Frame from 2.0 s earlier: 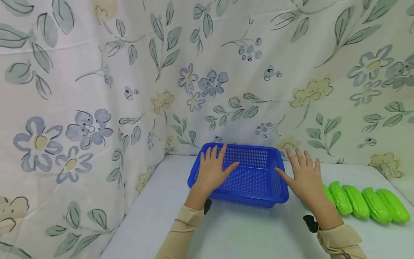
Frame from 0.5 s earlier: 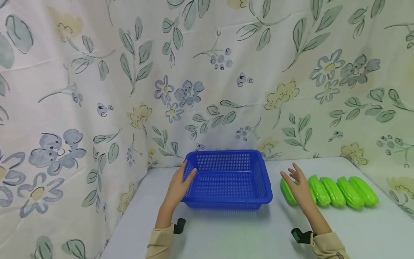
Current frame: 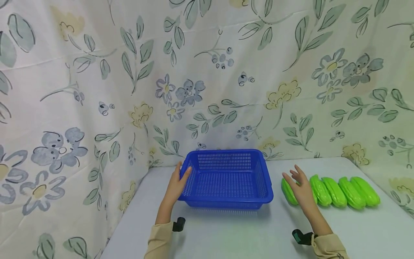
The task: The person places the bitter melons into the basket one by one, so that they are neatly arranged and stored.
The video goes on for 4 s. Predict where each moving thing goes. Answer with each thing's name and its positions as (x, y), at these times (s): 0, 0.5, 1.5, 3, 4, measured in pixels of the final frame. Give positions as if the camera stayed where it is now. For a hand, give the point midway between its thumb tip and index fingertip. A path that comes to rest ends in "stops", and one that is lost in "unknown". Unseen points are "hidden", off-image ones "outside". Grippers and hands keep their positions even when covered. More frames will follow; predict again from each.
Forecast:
green bitter melon: (289, 192) (289, 192) (289, 192) (283, 188) (285, 180)
right hand: (292, 170) (293, 173) (291, 178) (285, 184) (287, 176)

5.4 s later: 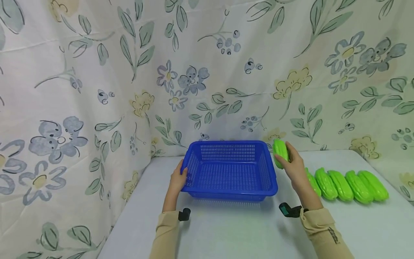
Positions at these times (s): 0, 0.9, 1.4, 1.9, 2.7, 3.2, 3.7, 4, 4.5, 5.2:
green bitter melon: (280, 153) (263, 146) (251, 144) (241, 143) (228, 144) (222, 147) (215, 149) (211, 151) (205, 155) (201, 160)
right hand: (283, 148) (266, 140) (253, 138) (242, 137) (229, 139) (223, 141) (216, 144) (212, 146) (206, 150) (201, 154)

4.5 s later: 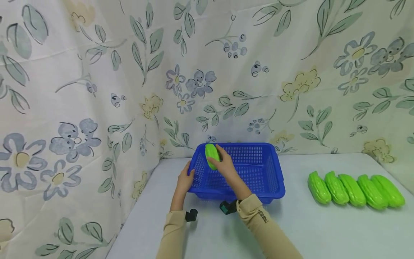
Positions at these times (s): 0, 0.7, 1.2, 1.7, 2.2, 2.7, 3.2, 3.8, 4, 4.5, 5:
green bitter melon: (212, 156) (208, 161) (207, 166) (206, 171) (205, 175) (202, 180) stops
right hand: (212, 151) (207, 156) (206, 161) (206, 165) (205, 168) (204, 169) (205, 169) (205, 166) (206, 164) (210, 160) (220, 159)

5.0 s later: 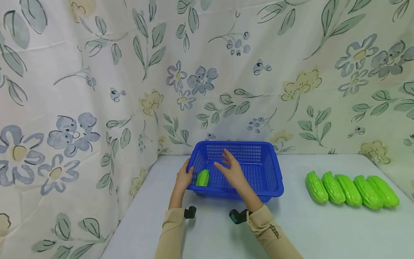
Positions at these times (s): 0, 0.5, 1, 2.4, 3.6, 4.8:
right hand: (220, 156) (232, 155) (242, 155) (271, 153) (297, 157) (315, 166)

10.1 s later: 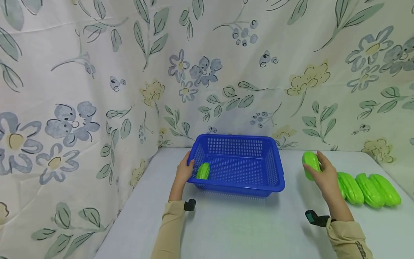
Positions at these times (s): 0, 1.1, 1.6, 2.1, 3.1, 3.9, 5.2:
green bitter melon: (311, 165) (301, 156) (293, 153) (283, 150) (265, 150) (249, 151) (228, 150)
right hand: (314, 157) (303, 148) (295, 145) (285, 143) (267, 143) (249, 143) (228, 142)

